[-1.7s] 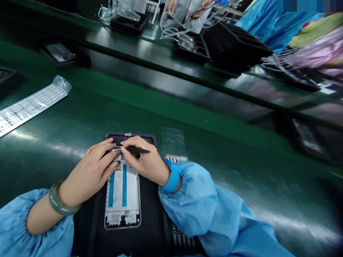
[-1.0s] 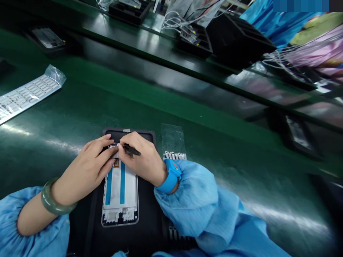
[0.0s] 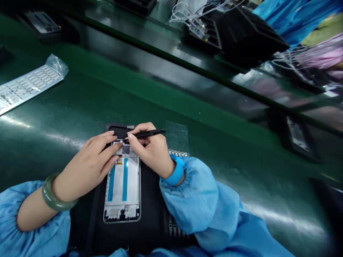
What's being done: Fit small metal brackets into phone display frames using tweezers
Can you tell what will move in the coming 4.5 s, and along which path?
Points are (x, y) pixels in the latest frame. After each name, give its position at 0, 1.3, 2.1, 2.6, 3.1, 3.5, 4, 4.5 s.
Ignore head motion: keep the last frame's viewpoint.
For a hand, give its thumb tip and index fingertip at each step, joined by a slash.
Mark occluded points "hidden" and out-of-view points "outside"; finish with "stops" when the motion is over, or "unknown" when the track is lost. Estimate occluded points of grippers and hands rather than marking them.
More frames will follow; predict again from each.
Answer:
black tweezers: (147, 133) (144, 135) (144, 135) (180, 125) (151, 123) (207, 92) (238, 154) (219, 156)
black tray with phone display frame: (126, 188) (126, 188) (126, 188) (126, 188) (134, 182) (181, 77) (218, 52) (218, 52)
left hand: (116, 158)/(122, 144) (115, 157)/(121, 146) (115, 157)/(121, 146) (114, 157)/(122, 148) (109, 148)/(114, 137) (105, 140)/(106, 130) (132, 150)/(137, 142) (174, 165)/(177, 146)
right hand: (130, 135)/(131, 135) (129, 137)/(129, 137) (129, 137)/(131, 136) (164, 121)/(157, 123) (151, 124)/(152, 121) (202, 95)/(200, 100) (233, 148)/(220, 151) (206, 151)/(205, 151)

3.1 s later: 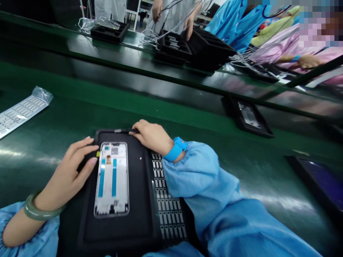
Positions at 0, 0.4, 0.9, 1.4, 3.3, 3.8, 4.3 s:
black tweezers: (132, 131) (177, 97) (203, 146) (193, 150) hidden (273, 138) hidden
black tray with phone display frame: (119, 187) (149, 90) (126, 82) stops
black tray with phone display frame: (249, 116) (249, 116) (249, 116) (249, 116) (249, 116) (249, 116) (239, 107)
small metal bracket: hidden hidden hidden (173, 156) hidden (252, 135) hidden
left hand: (92, 159)/(97, 148) (90, 152)/(91, 144) (117, 158)/(120, 149) (157, 165)/(158, 147) (162, 172)/(161, 148) (195, 179)/(187, 152) (187, 166)/(183, 150)
right hand: (131, 132)/(133, 129) (173, 100)/(174, 104) (196, 141)/(191, 145) (181, 148)/(181, 148) unknown

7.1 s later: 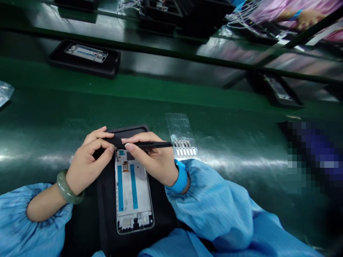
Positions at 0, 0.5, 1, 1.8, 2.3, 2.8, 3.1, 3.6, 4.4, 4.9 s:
black tweezers: (147, 145) (148, 140) (158, 133) (152, 138) (152, 138) (150, 138) (164, 128) (151, 138) (149, 140) (148, 142)
small metal bracket: (115, 148) (115, 145) (128, 145) (125, 147) stops
left hand: (113, 148)/(113, 153) (113, 150)/(114, 153) (116, 160)/(119, 155) (115, 161)/(118, 156) (115, 162)/(120, 155) (117, 162)/(124, 155) (117, 161)/(125, 154) (117, 161)/(125, 152) stops
right hand: (128, 145)/(128, 141) (129, 143)/(131, 137) (140, 135)/(143, 134) (134, 142)/(136, 139) (134, 142)/(136, 140) (133, 143)/(136, 142) (144, 130)/(147, 130) (135, 140)/(139, 136) (134, 142)/(137, 138) (133, 143)/(135, 140)

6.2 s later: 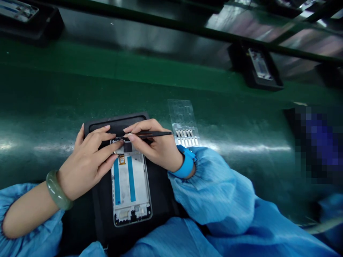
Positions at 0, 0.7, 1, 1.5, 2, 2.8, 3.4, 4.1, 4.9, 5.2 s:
black tweezers: (147, 134) (148, 132) (146, 134) (145, 133) (146, 137) (145, 123) (146, 126) (149, 130) (146, 141) (147, 137)
left hand: (113, 155)/(122, 144) (113, 155)/(123, 143) (113, 155)/(123, 144) (113, 156)/(122, 144) (113, 154)/(121, 144) (113, 153)/(121, 143) (113, 154)/(121, 143) (113, 154)/(120, 143) (115, 143)/(117, 135) (115, 139)/(116, 137)
right hand: (129, 137)/(130, 132) (130, 136)/(132, 132) (129, 136)/(132, 133) (128, 136)/(131, 133) (127, 141)/(129, 139) (126, 128)/(130, 125) (129, 129)/(132, 128) (130, 132)/(133, 130) (126, 143)/(128, 140) (127, 139)/(129, 137)

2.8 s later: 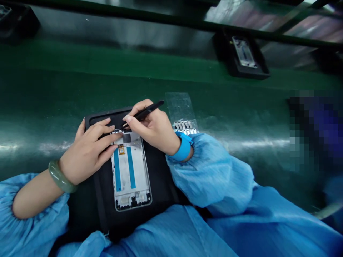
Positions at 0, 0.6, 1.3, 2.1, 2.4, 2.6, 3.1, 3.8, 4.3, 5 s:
black tweezers: (143, 114) (144, 117) (148, 120) (145, 131) (146, 127) (145, 126) (151, 117) (143, 119) (143, 119) (146, 118)
left hand: (114, 145)/(122, 136) (114, 146)/(121, 136) (114, 146)/(120, 135) (115, 135)/(117, 128) (116, 132)/(117, 130) (116, 129)/(116, 130) (116, 129)/(115, 131) (116, 141)/(115, 129) stops
right hand: (125, 119)/(129, 116) (128, 120)/(131, 119) (129, 122)/(132, 121) (126, 133)/(127, 131) (126, 130)/(129, 127) (126, 130)/(128, 127) (132, 119)/(135, 118) (126, 124)/(127, 121) stops

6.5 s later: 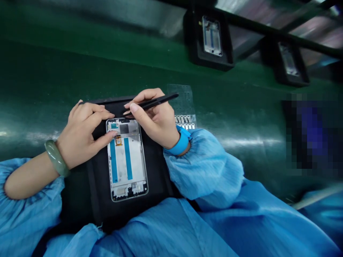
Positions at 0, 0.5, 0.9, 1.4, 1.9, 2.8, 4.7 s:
black tweezers: (152, 104) (146, 109) (149, 107) (139, 115) (148, 104) (171, 91) hidden
right hand: (131, 107)/(134, 101) (127, 113)/(127, 111) (129, 111)/(130, 109) (124, 113)/(121, 115) (127, 108)/(129, 108) (156, 86)/(144, 87) unknown

